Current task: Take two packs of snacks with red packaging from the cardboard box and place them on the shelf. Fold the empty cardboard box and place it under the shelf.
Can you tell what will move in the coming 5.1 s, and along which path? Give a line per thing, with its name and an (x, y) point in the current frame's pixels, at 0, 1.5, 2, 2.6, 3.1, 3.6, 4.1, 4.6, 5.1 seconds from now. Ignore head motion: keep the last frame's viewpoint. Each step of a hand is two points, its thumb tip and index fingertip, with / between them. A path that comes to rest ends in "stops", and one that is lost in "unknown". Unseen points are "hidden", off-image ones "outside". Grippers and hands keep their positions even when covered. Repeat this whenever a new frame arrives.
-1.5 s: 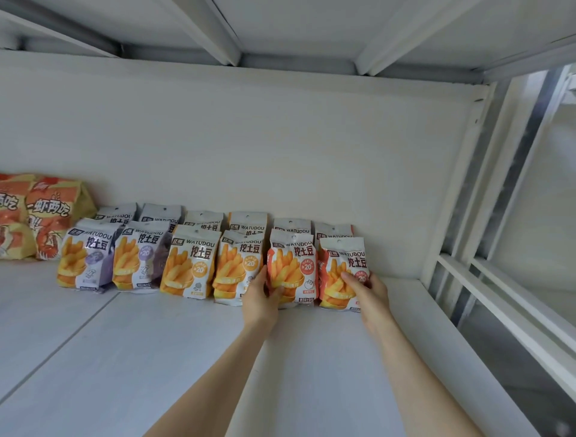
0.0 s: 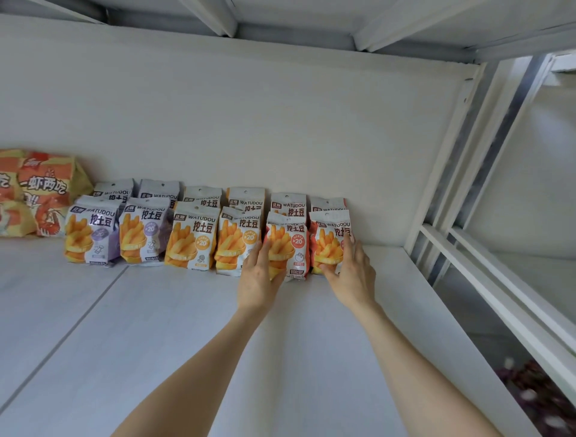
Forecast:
red potato snack pack: (288, 246) (144, 365) hidden hidden hidden hidden hidden hidden hidden
red potato snack pack: (329, 241) (221, 377) hidden hidden hidden hidden hidden hidden hidden
left hand: (285, 267)/(267, 240) outside unknown
right hand: (321, 264)/(347, 234) outside unknown

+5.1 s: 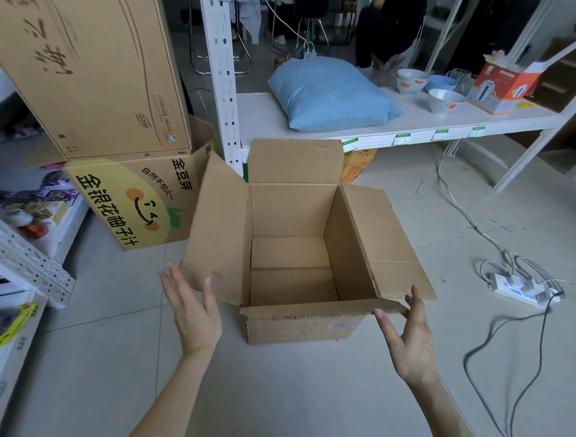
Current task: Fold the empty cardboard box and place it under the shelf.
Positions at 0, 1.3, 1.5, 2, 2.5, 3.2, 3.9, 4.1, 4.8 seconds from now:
brown cardboard box with orange print: (297, 257) (316, 265) (322, 267) (327, 255) (335, 253) (313, 260) (314, 227) (312, 198) (301, 197)
left hand: (209, 278)/(173, 262) (298, 260)/(282, 238) (303, 269)/(285, 252) (298, 264)/(257, 252) (296, 259)/(253, 247) (293, 266)/(246, 256) (297, 222)/(258, 213) (282, 193)/(245, 189) (274, 158)/(240, 155)
right hand: (376, 312)/(410, 285) (358, 271)/(376, 248) (369, 276)/(388, 251) (402, 264)/(422, 252) (411, 253)/(435, 242) (339, 257)/(341, 240) (328, 224)/(337, 210) (331, 186)/(343, 172) (322, 151)/(338, 137)

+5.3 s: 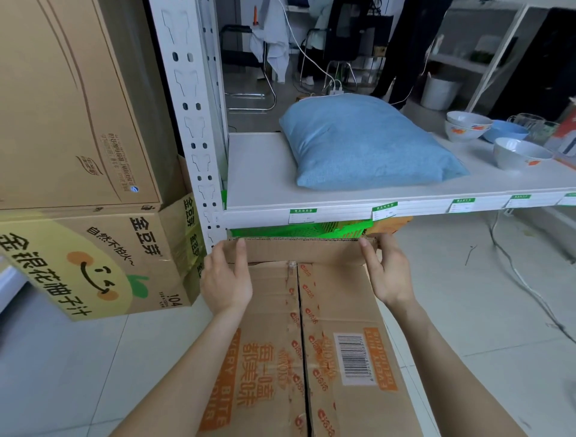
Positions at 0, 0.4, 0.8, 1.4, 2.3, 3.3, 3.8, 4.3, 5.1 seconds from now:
brown cardboard box with orange print: (303, 338) (304, 357) (303, 362) (303, 375) (315, 391) (467, 361) (520, 327) (520, 321) (526, 314)
left hand: (238, 238)/(226, 240) (247, 286)/(227, 287) (256, 311)/(224, 290) (251, 337)/(214, 346) (254, 340)/(218, 381) (401, 298)/(369, 328) (451, 280)/(428, 303) (451, 279)/(432, 299) (456, 270)/(419, 274)
right hand: (365, 238)/(366, 242) (367, 284)/(366, 282) (352, 314)/(371, 288) (344, 332)/(381, 332) (359, 343)/(385, 350) (482, 294)/(496, 302) (527, 274)/(540, 281) (525, 271)/(541, 278) (531, 261)/(543, 264)

